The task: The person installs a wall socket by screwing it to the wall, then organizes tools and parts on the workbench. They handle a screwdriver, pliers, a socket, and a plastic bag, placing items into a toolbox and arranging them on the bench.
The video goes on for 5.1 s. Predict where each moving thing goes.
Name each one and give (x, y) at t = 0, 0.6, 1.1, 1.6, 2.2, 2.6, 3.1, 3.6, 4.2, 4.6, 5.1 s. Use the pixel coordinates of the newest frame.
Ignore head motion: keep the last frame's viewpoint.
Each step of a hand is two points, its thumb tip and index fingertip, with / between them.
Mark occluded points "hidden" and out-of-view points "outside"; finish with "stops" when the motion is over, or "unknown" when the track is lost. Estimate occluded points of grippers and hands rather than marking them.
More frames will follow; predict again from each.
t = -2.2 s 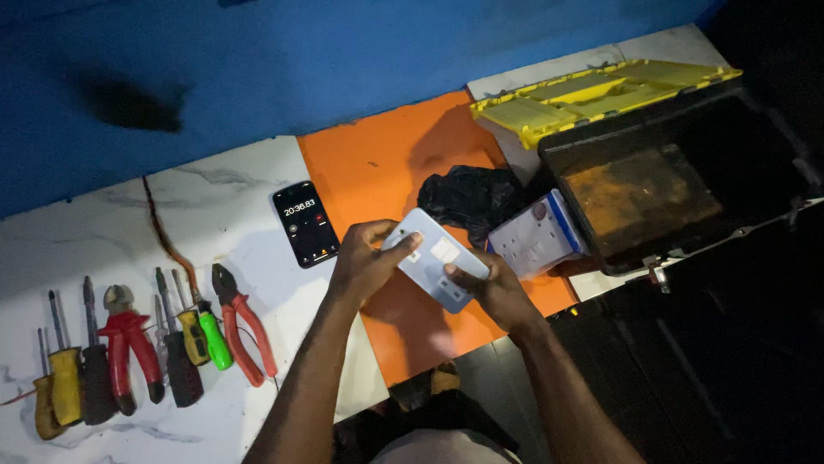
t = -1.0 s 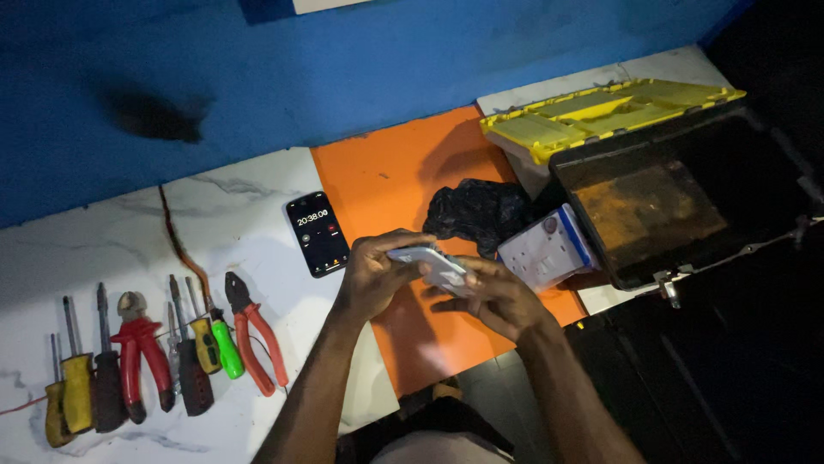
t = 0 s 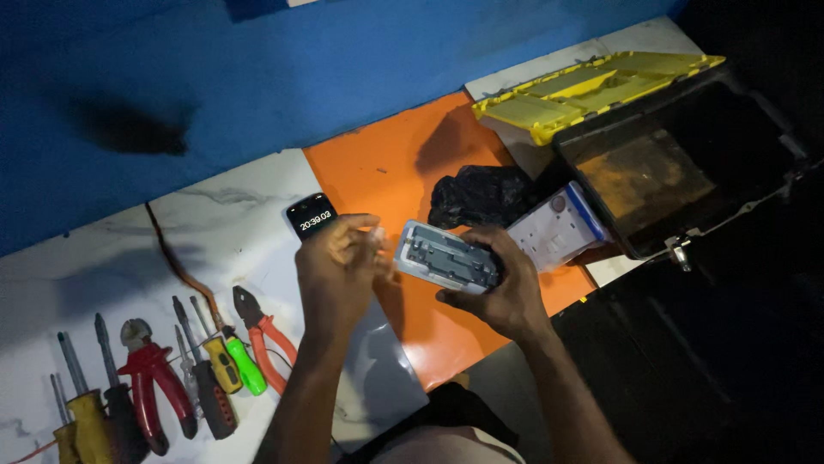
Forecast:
black plastic bag: (479, 198) (479, 198) (479, 198) (479, 198) (479, 198) (479, 198) (479, 198) (476, 192) (492, 188) (496, 255) (464, 278)
left hand: (371, 237)/(375, 222) (391, 269)/(392, 244) (410, 272)/(403, 256) (417, 245)/(410, 246) (376, 174)/(373, 168) (402, 237)/(407, 230) (418, 256)/(414, 242) (424, 254)/(417, 242) (461, 213)/(453, 201) (484, 227)/(472, 220) (403, 271)/(380, 247)
right hand: (438, 299)/(462, 242) (430, 299)/(457, 257) (429, 297)/(459, 258) (437, 273)/(466, 248) (441, 288)/(468, 251) (460, 275)/(474, 250) (471, 269)/(482, 248) (464, 226)/(464, 195) (497, 205)/(493, 196) (510, 236)/(501, 229) (514, 256)/(482, 254)

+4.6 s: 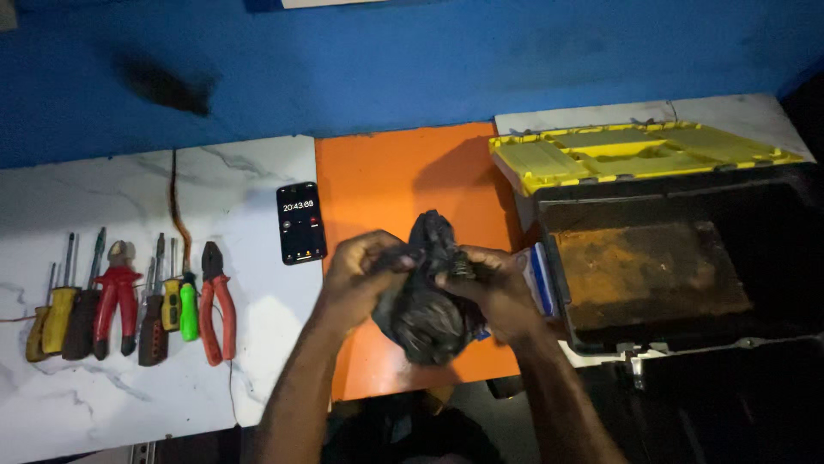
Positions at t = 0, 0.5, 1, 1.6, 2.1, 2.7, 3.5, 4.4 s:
white double socket with grey back: (407, 293) (407, 293) (407, 293) (407, 293) (398, 282) (401, 274) (314, 319) (283, 333)
black plastic bag: (426, 296) (382, 309) (327, 413) (303, 438) (265, 390) (283, 346) (263, 340) (272, 345)
left hand: (416, 265)/(410, 254) (329, 282)/(318, 253) (288, 359)/(312, 353) (247, 396)/(266, 384) (232, 380)/(242, 363) (267, 327)/(261, 338) (247, 338)/(262, 290) (220, 340)/(228, 308)
right hand: (442, 281)/(438, 272) (423, 303)/(400, 290) (387, 369)/(363, 375) (392, 416)/(417, 417) (396, 314)/(417, 283) (385, 307)/(414, 295) (305, 358)/(317, 304) (351, 347)/(359, 316)

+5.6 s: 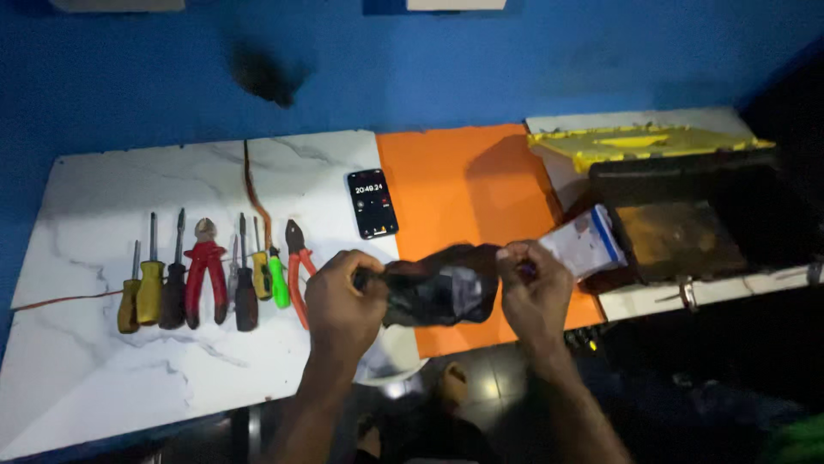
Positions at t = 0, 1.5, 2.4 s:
black plastic bag: (435, 287) (542, 152) (556, 162)
left hand: (377, 279)/(377, 267) (524, 142)/(520, 127) (567, 232)/(586, 235)
right hand: (500, 253)/(502, 253) (551, 168)/(535, 166) (568, 253)/(590, 214)

